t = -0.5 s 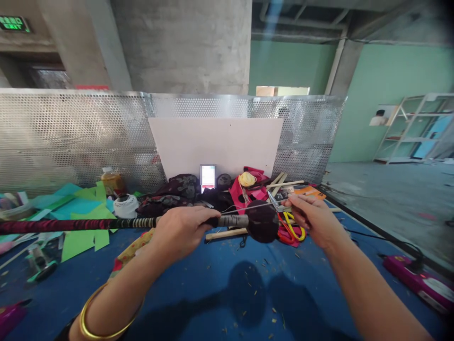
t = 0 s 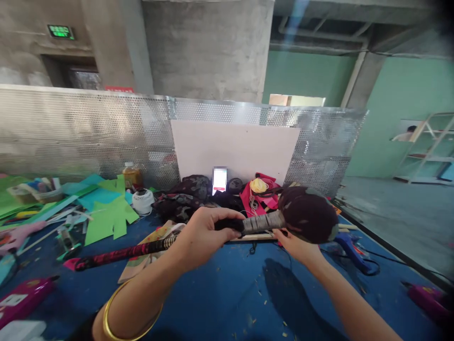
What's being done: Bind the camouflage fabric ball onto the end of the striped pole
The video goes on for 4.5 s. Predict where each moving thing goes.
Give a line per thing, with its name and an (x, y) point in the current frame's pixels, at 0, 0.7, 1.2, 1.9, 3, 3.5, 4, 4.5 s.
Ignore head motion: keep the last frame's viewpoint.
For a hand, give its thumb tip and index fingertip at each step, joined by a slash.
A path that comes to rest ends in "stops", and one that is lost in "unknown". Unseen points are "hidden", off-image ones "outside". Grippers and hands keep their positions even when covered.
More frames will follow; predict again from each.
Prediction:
striped pole with camouflage fabric ball: (206, 235) (203, 246) (196, 252) (197, 255) (192, 249) (163, 226) (211, 243) (203, 251)
thin gray binding string: (270, 225) (259, 253) (251, 263) (261, 261) (272, 259) (264, 217) (271, 264) (256, 265)
left hand: (239, 233)/(245, 222) (242, 237)/(249, 226) (245, 239)/(250, 229) (249, 251)/(251, 242) (251, 254)/(259, 249) (224, 232)/(232, 225) (244, 246)/(249, 235) (244, 240)/(248, 232)
right hand: (274, 224)/(274, 222) (263, 262)/(257, 266) (262, 266)/(261, 283) (269, 251)/(262, 259) (268, 236)/(266, 250) (306, 209)/(302, 216) (271, 231)/(266, 225) (260, 269)/(252, 269)

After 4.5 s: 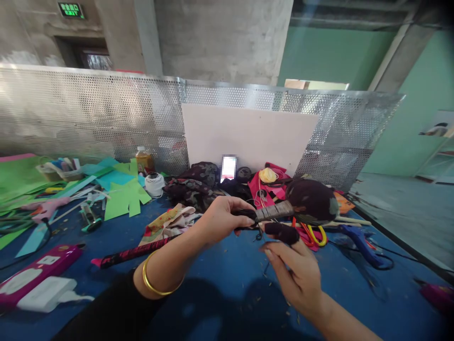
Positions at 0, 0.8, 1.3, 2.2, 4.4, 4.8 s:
striped pole with camouflage fabric ball: (213, 231) (208, 234) (210, 237) (200, 231) (217, 228) (215, 230)
thin gray binding string: (265, 248) (257, 252) (272, 238) (265, 245) (282, 249) (261, 238)
left hand: (254, 224)/(258, 217) (257, 230)/(260, 223) (263, 241)/(266, 235) (259, 240)/(262, 232) (254, 225)/(257, 217) (257, 228)/(259, 220)
right hand: (270, 252)/(261, 252) (268, 267)/(261, 277) (283, 231)/(273, 234) (284, 225)/(275, 232) (272, 223)/(267, 227) (270, 246)/(262, 249)

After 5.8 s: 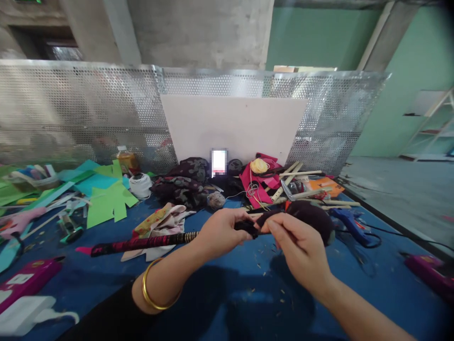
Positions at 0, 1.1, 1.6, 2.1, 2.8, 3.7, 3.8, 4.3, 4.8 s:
striped pole with camouflage fabric ball: (195, 236) (192, 234) (165, 215) (209, 222) (204, 229) (202, 239) (201, 241) (205, 241) (207, 238)
thin gray binding string: (257, 237) (276, 249) (266, 198) (273, 228) (260, 241) (263, 250) (265, 250) (267, 249) (265, 252)
left hand: (249, 238)/(257, 230) (255, 240)/(263, 236) (229, 214)/(236, 206) (238, 223)/(243, 209) (242, 225)/(249, 214) (252, 230)/(261, 217) (258, 227)/(261, 216) (271, 230)/(273, 206) (259, 234)/(255, 237)
right hand: (270, 225)/(262, 234) (265, 215)/(259, 224) (302, 190)/(296, 198) (270, 209)/(272, 213) (265, 235)/(257, 247) (267, 211)/(263, 228) (267, 211)/(264, 228) (267, 212)/(266, 227) (265, 215)/(264, 238)

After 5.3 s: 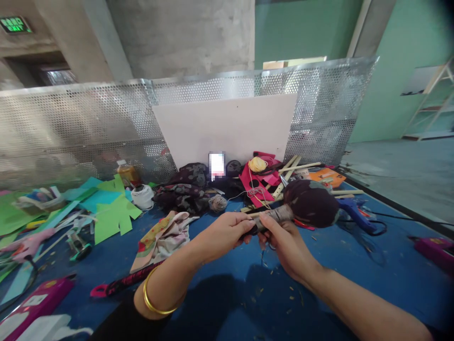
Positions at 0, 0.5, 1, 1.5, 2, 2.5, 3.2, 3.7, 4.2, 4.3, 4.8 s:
striped pole with camouflage fabric ball: (216, 242) (216, 240) (203, 234) (185, 244) (190, 240) (190, 235) (151, 225) (149, 221) (208, 233) (209, 234) (204, 241)
thin gray binding string: (265, 249) (262, 249) (257, 226) (258, 239) (264, 237) (273, 237) (264, 200) (269, 196) (273, 234) (265, 239) (262, 254)
left hand: (256, 222)/(254, 242) (254, 231)/(251, 245) (242, 215)/(249, 214) (246, 224)/(254, 222) (253, 238)/(261, 232) (248, 238)/(264, 231) (228, 213)/(237, 209) (220, 214)/(232, 211) (237, 222)/(243, 217) (240, 222)/(246, 216) (245, 221)/(247, 215)
right hand: (262, 214)/(265, 242) (262, 214)/(267, 242) (268, 224)/(269, 245) (277, 221)/(278, 241) (273, 206)/(268, 218) (271, 204)/(266, 215) (289, 191)/(288, 207) (302, 188)/(305, 199) (268, 210)/(261, 207) (263, 220)/(254, 215) (269, 242)/(260, 251)

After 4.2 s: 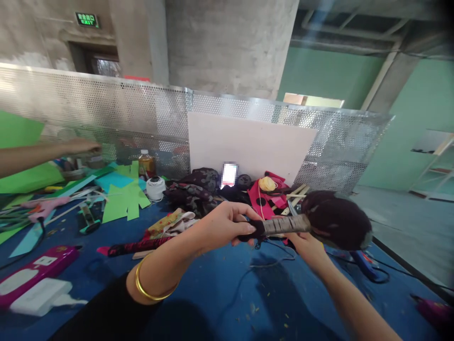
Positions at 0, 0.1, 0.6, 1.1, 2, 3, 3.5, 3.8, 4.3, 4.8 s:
striped pole with camouflage fabric ball: (227, 234) (227, 235) (219, 241) (219, 243) (207, 245) (192, 228) (177, 203) (207, 217) (223, 237) (217, 240)
thin gray binding string: (280, 252) (273, 255) (273, 266) (267, 255) (277, 270) (277, 260) (281, 214) (281, 229) (271, 270) (263, 258)
left hand: (257, 230)/(261, 227) (258, 230)/(262, 227) (261, 231)/(261, 227) (264, 238)/(266, 229) (260, 250)/(267, 240) (255, 241)/(265, 238) (237, 221)/(246, 220) (247, 234)/(258, 229) (263, 241)/(267, 230) (260, 240)/(265, 231)
right hand: (280, 228)/(272, 223) (276, 235)/(265, 229) (281, 256)/(271, 263) (274, 264)/(275, 280) (284, 236)/(272, 241) (281, 229)/(277, 241) (317, 211)/(310, 220) (310, 212)/(307, 222) (267, 249)/(259, 240) (275, 264)/(269, 279)

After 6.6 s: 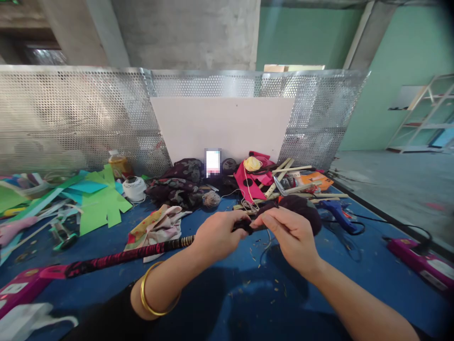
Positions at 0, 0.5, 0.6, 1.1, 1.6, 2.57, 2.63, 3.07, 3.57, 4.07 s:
striped pole with camouflage fabric ball: (188, 242) (200, 242) (199, 242) (190, 249) (185, 247) (163, 227) (156, 224) (169, 217) (196, 227) (190, 232)
thin gray binding string: (264, 248) (261, 237) (261, 237) (260, 250) (265, 252) (268, 234) (268, 231) (267, 203) (232, 252) (235, 244)
left hand: (243, 234)/(251, 227) (247, 232)/(249, 227) (246, 231)/(248, 224) (248, 239)/(252, 235) (249, 242)/(252, 239) (232, 222)/(243, 216) (228, 216)/(237, 210) (223, 222)/(235, 216) (232, 223)/(239, 213) (234, 218)/(239, 210)
right hand: (264, 217)/(256, 228) (271, 217)/(260, 228) (273, 216)/(261, 227) (263, 224)/(253, 231) (260, 217)/(253, 227) (262, 207)/(260, 222) (266, 208)/(265, 222) (291, 186)/(289, 197) (252, 218)/(245, 208) (254, 239)/(245, 246)

